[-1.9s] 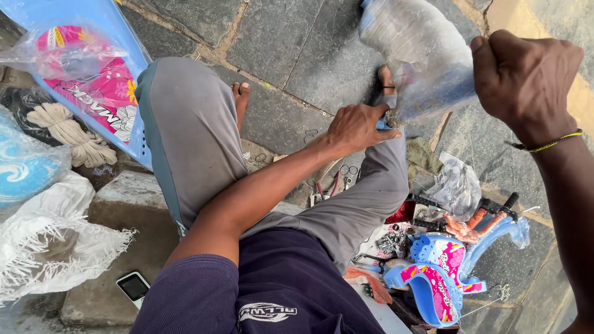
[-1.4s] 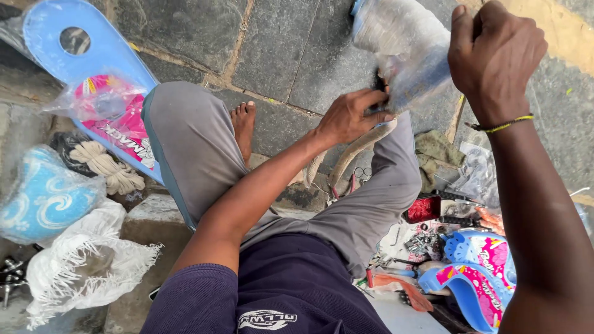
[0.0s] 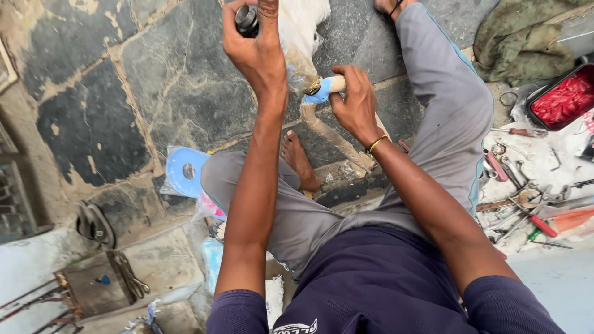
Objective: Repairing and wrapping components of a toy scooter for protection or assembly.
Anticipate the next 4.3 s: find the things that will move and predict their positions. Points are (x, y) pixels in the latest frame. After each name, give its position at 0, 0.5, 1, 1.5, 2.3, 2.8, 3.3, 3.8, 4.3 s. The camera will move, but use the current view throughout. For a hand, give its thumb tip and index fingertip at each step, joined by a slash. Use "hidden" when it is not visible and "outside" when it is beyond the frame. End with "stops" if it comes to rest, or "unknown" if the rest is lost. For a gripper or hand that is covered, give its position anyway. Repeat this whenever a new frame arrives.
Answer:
plastic-wrapped blue cycle frame: (297, 32) (306, 20) (305, 18) (309, 20) (310, 15) (329, 5) (315, 15) (313, 11) (328, 17)
paper-wrapped blue cycle fork: (336, 85) (333, 95) (333, 92) (330, 94) (333, 91) (340, 85) (333, 90) (331, 85) (340, 103)
black headset nut: (247, 19) (253, 18) (274, 11) (277, 19) (262, 10) outside (271, 6) (273, 2) (293, 17)
left hand: (262, 1)/(261, 8) outside/(276, 5) (263, 2)/outside (292, 32)/(288, 13) (282, 23)/(259, 12) (318, 21)/outside (279, 17)/(261, 3) (285, 13)/(270, 2) (310, 47)/(302, 21)
right hand: (332, 92)/(333, 68) (326, 88)/(329, 85) (337, 93)/(331, 87) (333, 96)/(333, 91) (336, 98)/(337, 94) (342, 87)/(344, 87) (335, 91)/(336, 89) (334, 89)/(336, 86) (341, 104)/(341, 106)

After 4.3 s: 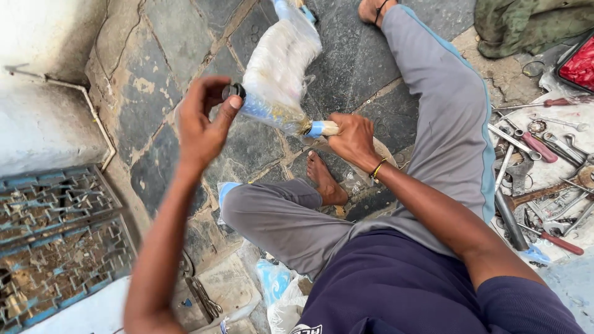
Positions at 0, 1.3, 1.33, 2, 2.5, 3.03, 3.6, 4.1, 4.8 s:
plastic-wrapped blue cycle frame: (278, 72) (270, 72) (270, 71) (272, 72) (272, 71) (276, 70) (273, 67) (264, 68) (281, 78)
paper-wrapped blue cycle fork: (329, 128) (317, 123) (317, 122) (320, 124) (316, 121) (318, 130) (317, 127) (316, 121) (349, 140)
black headset nut: (235, 93) hidden hidden (224, 91) (219, 88) (225, 86) (223, 89) (221, 80) (252, 87)
left hand: (252, 108)/(246, 90) (231, 89)/(247, 91) (230, 84)/(245, 83) (221, 68)/(230, 75) (237, 82)/(242, 82) (242, 62)/(246, 72) (231, 57)/(237, 67) (230, 74)/(236, 74) (310, 144)/(301, 129)
right hand: (330, 129)/(331, 130) (310, 140)/(308, 129) (310, 140)/(307, 128) (312, 137)/(309, 124) (314, 138)/(311, 128) (313, 131)/(318, 130) (312, 129)/(314, 126) (307, 133)/(314, 125) (332, 109)/(325, 97)

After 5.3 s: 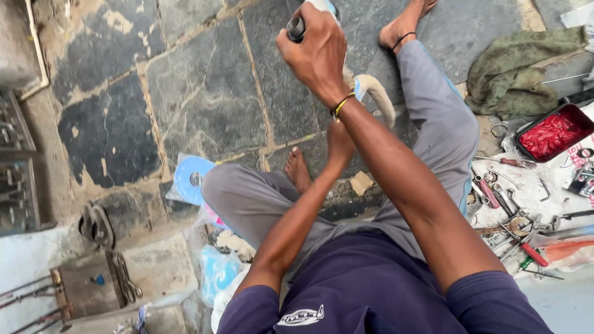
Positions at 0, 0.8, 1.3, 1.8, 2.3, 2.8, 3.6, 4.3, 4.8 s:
plastic-wrapped blue cycle frame: (325, 14) (310, 6) (327, 90) (293, 53) (312, 52) (313, 46) (315, 40) (327, 76) (317, 44)
paper-wrapped blue cycle fork: (371, 88) (355, 133) (349, 128) (346, 111) (350, 102) (349, 97) (356, 100) (351, 120) (343, 123)
black headset nut: (297, 28) (326, 22) hidden hidden hidden hidden hidden hidden (319, 46)
silver groove-joint pliers: hidden hidden hidden hidden (555, 213) (555, 213) (550, 216) outside (276, 143)
bright red-handled screwdriver: (532, 253) (532, 253) (532, 253) (532, 253) (532, 253) (537, 238) (471, 224) hidden hidden
left hand: (361, 123)/(357, 111) (367, 91)/(354, 79) (347, 96)/(332, 95) (335, 95)/(316, 80) (335, 88)/(316, 76) (335, 84)/(320, 78) (341, 82)/(325, 75) (354, 98)/(342, 99) (346, 101)/(337, 101)
right hand: (280, 36)/(297, 31) (294, 22)/(309, 18) unknown

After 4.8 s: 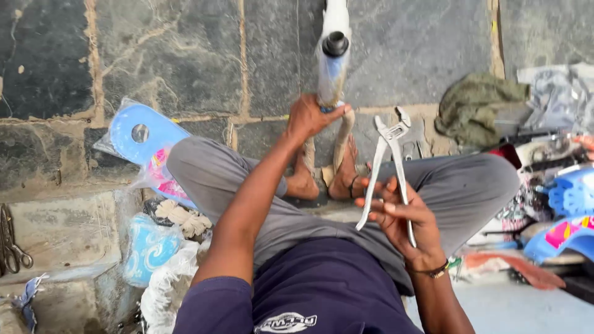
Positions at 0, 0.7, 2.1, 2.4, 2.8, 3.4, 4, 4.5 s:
plastic-wrapped blue cycle frame: (334, 42) (333, 29) (332, 31) (322, 17) (326, 32) (315, 35) (349, 20) (364, 2)
paper-wrapped blue cycle fork: (334, 130) (332, 128) (333, 132) (332, 132) (331, 133) (332, 111) (347, 107) (361, 102)
black headset nut: (335, 44) (344, 56) (342, 47) (327, 36) (337, 44) (305, 10) stops
silver groove-joint pliers: (390, 158) (322, 73) (329, 79) (293, 76) (321, 80) (473, 151) (447, 247) (456, 245)
metal-handled hammer: (378, 231) (378, 231) (378, 231) (378, 231) (378, 231) (378, 231) (378, 231) (402, 206)
left hand: (348, 110)/(331, 105) (345, 110)/(327, 105) (343, 107)/(327, 104) (344, 109)/(327, 101) (342, 114)/(327, 99) (336, 102)/(321, 95) (345, 89)/(327, 75) (346, 88)/(325, 59)
right hand: (392, 197)/(392, 184) (372, 159)/(346, 128) (352, 114)/(329, 118) (303, 114)/(288, 106) (346, 117)/(327, 120) (455, 162)/(441, 158) (432, 248)/(438, 255) (414, 220)/(420, 219)

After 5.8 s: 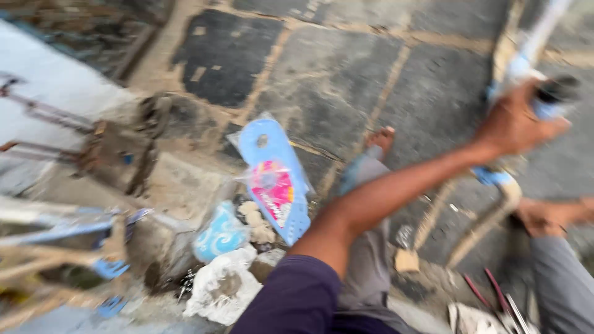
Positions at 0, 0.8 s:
plastic-wrapped blue cycle frame: (524, 74) (490, 95)
paper-wrapped blue cycle fork: (483, 204) (480, 158)
left hand: (550, 111)/(534, 90) (512, 93)/(510, 78)

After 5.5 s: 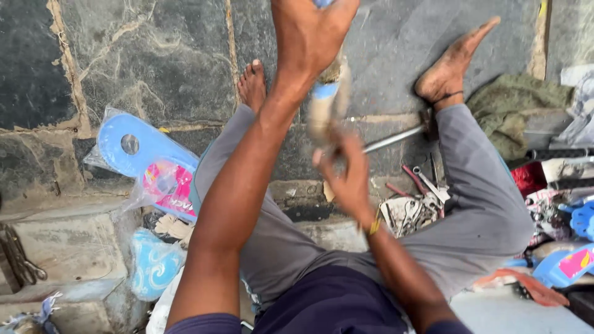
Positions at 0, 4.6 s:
paper-wrapped blue cycle fork: (325, 107) (347, 122)
left hand: outside/(332, 4) (385, 13)/(362, 16)
right hand: (320, 155)/(330, 123) (336, 101)/(337, 74)

